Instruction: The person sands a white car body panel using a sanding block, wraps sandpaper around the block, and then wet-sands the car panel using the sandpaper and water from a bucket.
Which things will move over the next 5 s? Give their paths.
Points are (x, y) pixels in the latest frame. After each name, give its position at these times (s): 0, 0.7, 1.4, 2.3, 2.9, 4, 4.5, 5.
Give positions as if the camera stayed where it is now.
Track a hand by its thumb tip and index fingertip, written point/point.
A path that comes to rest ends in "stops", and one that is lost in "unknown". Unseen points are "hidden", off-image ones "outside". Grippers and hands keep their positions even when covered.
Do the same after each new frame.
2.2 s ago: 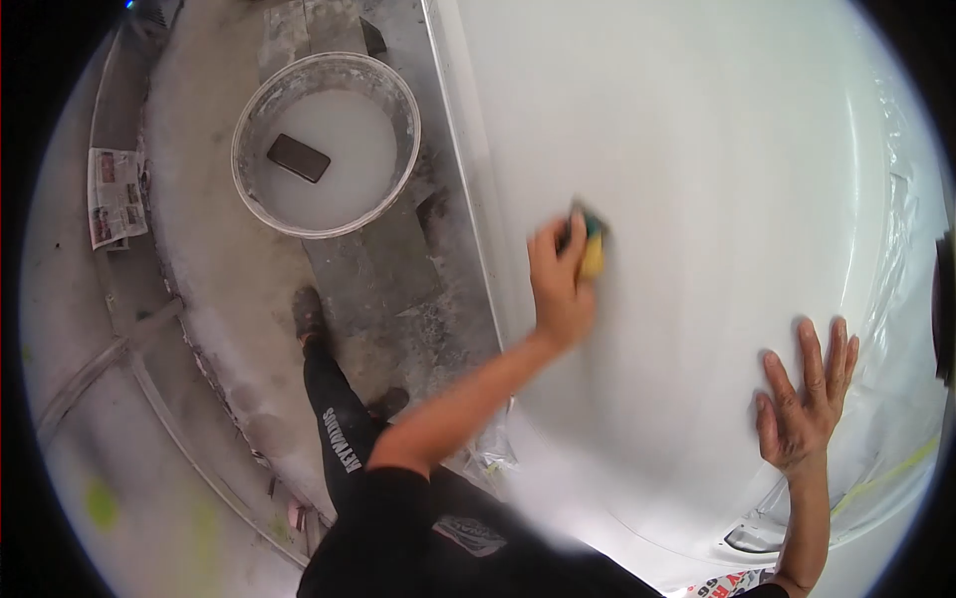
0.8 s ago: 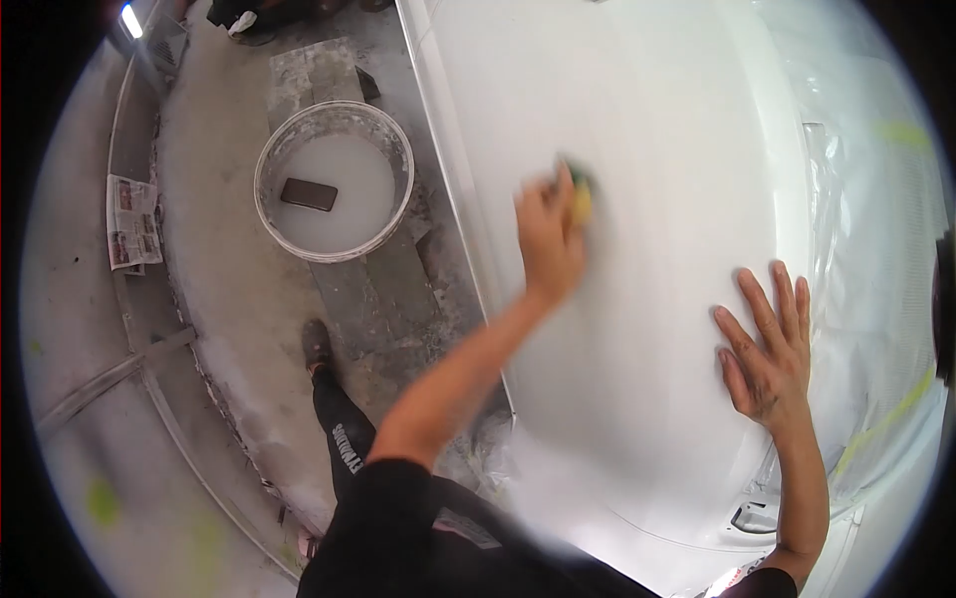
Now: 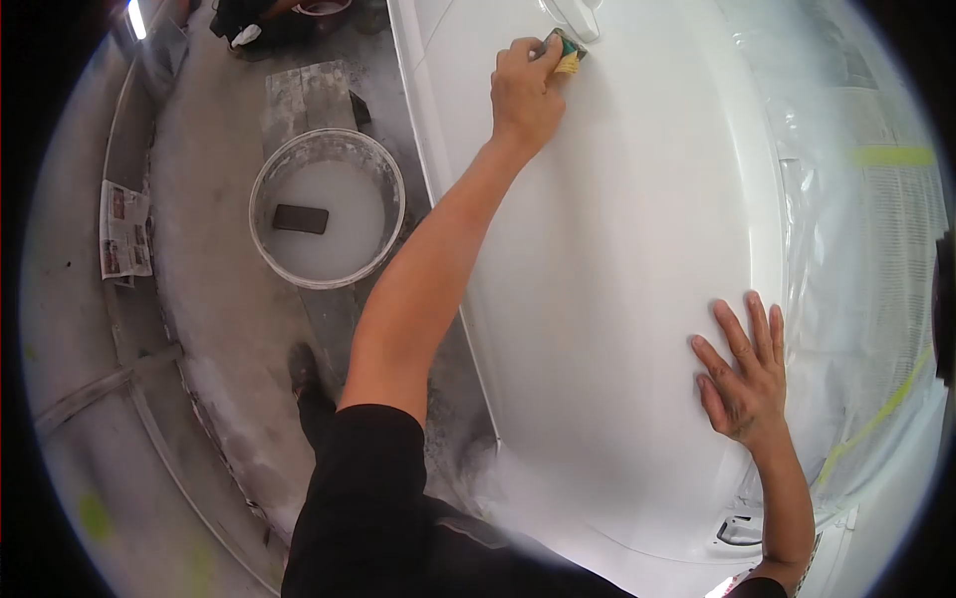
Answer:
green and yellow sanding block with sandpaper: (563, 52) (555, 31) (560, 39) (619, 157) (594, 72) (628, 300) (633, 336) (607, 281)
left hand: (548, 90)/(564, 49) (532, 56)/(559, 23) (547, 64)/(563, 29) (606, 175)/(612, 132) (600, 97)/(594, 73) (612, 319)/(626, 283) (622, 347)/(633, 320) (594, 297)/(606, 263)

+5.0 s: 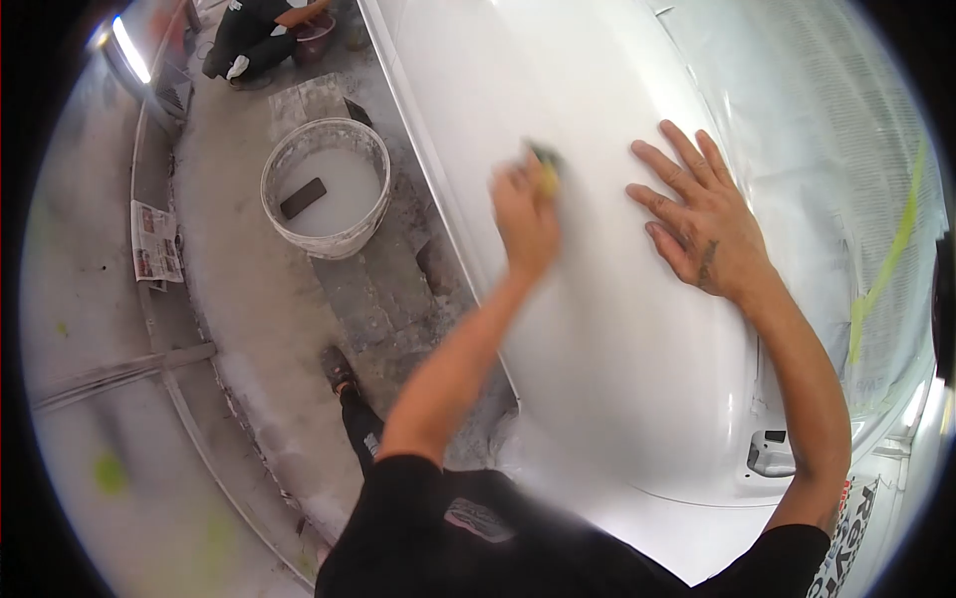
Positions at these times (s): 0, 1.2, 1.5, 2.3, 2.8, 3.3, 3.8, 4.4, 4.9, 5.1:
green and yellow sanding block with sandpaper: (544, 169) (540, 201) (491, 137) (446, 92) (475, 108) (516, 152) (510, 112) (491, 54) (471, 71) (542, 257)
left hand: (538, 188)/(536, 150) (523, 187)/(516, 149) (494, 149)/(485, 125) (456, 95)/(456, 110) (486, 126)/(475, 110) (513, 161)/(505, 134) (512, 125)/(500, 100) (503, 74)/(495, 60) (491, 90)/(485, 84) (542, 263)/(533, 235)

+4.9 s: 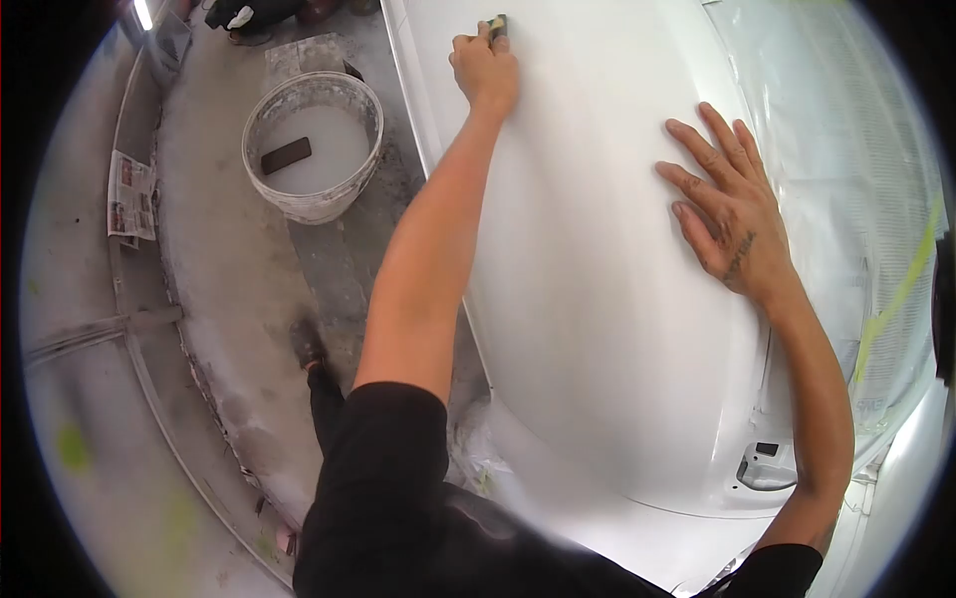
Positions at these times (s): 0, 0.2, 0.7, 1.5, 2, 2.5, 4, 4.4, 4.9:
green and yellow sanding block with sandpaper: (494, 30) (546, 236) (538, 249) (471, 88) (456, 83) (444, 99) (436, 129) (432, 118) (419, 307)
left hand: (513, 51)/(506, 46) (545, 243)/(539, 211) (533, 264)/(533, 227) (474, 102)/(464, 81) (462, 91)/(455, 94) (447, 107)/(448, 109) (438, 135)/(439, 137) (437, 131)/(434, 133) (431, 300)/(426, 285)
right hand: (692, 204)/(672, 173) (691, 203)/(670, 170) (696, 200)/(666, 169) (691, 193)/(663, 165) (695, 192)/(660, 162) (691, 196)/(658, 163) (691, 193)/(668, 156) (704, 194)/(674, 163) (508, 258)/(493, 218)

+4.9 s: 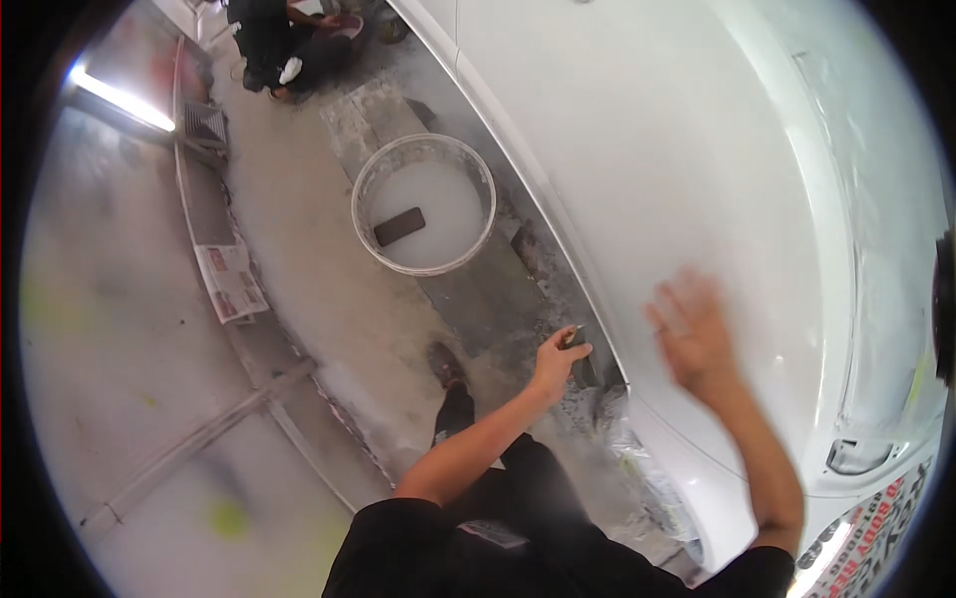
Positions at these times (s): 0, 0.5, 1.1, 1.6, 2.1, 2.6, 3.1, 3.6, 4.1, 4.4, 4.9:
green and yellow sanding block with sandpaper: (578, 353) (567, 381) (506, 383) (434, 238) hidden hidden hidden (503, 209) (566, 243) (593, 281) (584, 269)
left hand: (590, 349)/(578, 329) (554, 391)/(542, 372) (495, 384)/(490, 340) (397, 458)/(410, 449) (431, 444)/(441, 446) (431, 442)/(438, 444) (391, 225)/(403, 207) (393, 205)/(405, 175) (401, 200)/(414, 170) (409, 164)/(422, 132) (413, 168)/(423, 135)
right hand: (664, 332)/(651, 305) (594, 392)/(586, 368) (503, 404)/(513, 402) (420, 251)/(438, 229) (434, 235)/(436, 233) (434, 251)/(434, 246) (429, 229)/(431, 222) (498, 218)/(500, 208) (566, 256)/(567, 243) (589, 287)/(592, 276) (578, 266)/(580, 256)

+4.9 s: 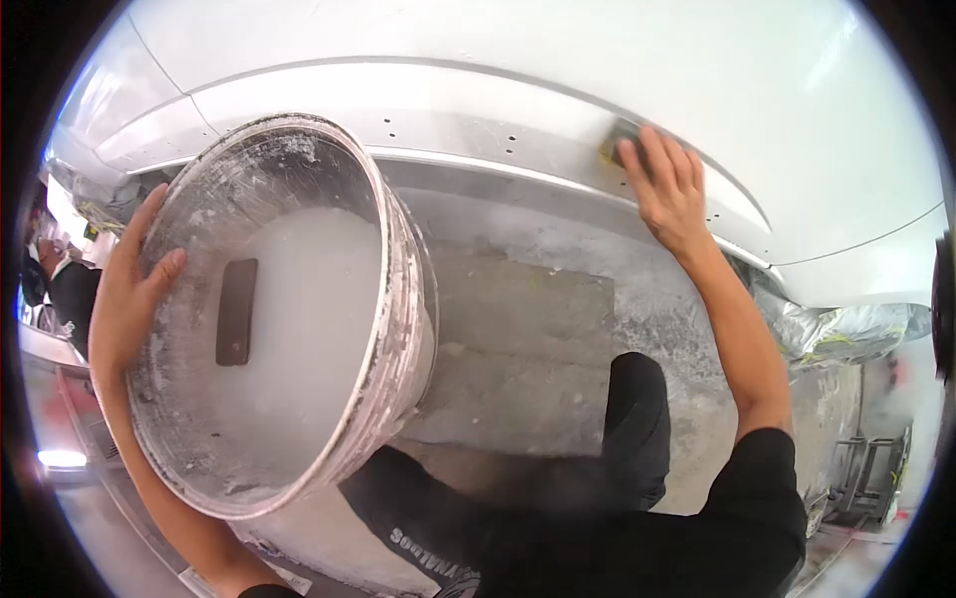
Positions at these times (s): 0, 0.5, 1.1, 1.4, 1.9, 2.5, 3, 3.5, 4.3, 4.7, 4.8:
green and yellow sanding block with sandpaper: (624, 145) (641, 162) (603, 106) (697, 157) (708, 167) (730, 186) (740, 191) (633, 121) (407, 60) (274, 65) (346, 57)
left hand: (178, 256)/(162, 189) (174, 248)/(160, 189) (170, 246)/(156, 194) (169, 245)/(157, 197) (162, 248)/(147, 203) (160, 249)/(152, 210) (159, 253)/(150, 210) (179, 263)/(155, 204) (172, 278)/(148, 205) (163, 274)/(146, 204) (159, 273)/(146, 205)
right hand: (608, 157)/(598, 127) (640, 181)/(627, 161) (611, 134)/(606, 109) (680, 170)/(677, 147) (701, 185)/(704, 167) (724, 204)/(732, 191) (732, 200)/(733, 187) (629, 140)/(606, 111) (431, 87)/(399, 62) (303, 83)/(281, 68) (364, 89)/(327, 67)

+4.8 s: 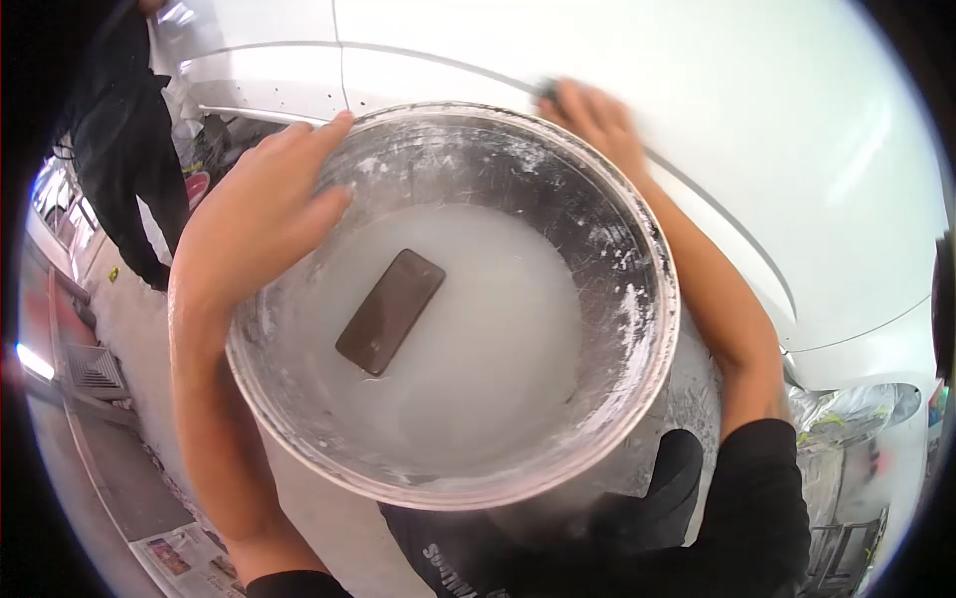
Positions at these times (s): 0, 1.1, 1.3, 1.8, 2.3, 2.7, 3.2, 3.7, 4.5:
green and yellow sanding block with sandpaper: (554, 97) (697, 194) (674, 174) (722, 239) (672, 203) (577, 130) (573, 129) (531, 111) (626, 189)
left hand: (332, 193)/(342, 113) (330, 180)/(342, 115) (322, 181)/(335, 121) (334, 179)/(337, 120) (345, 177)/(346, 119) (347, 175)/(346, 121) (353, 179)/(349, 122) (347, 177)/(351, 119) (342, 166)/(344, 117)
right hand: (554, 130)/(541, 97) (695, 215)/(687, 187) (682, 201)/(676, 174) (730, 261)/(725, 235) (678, 231)/(674, 201) (581, 155)/(571, 128) (571, 160)/(566, 129) (527, 135)/(525, 111) (617, 213)/(613, 186)

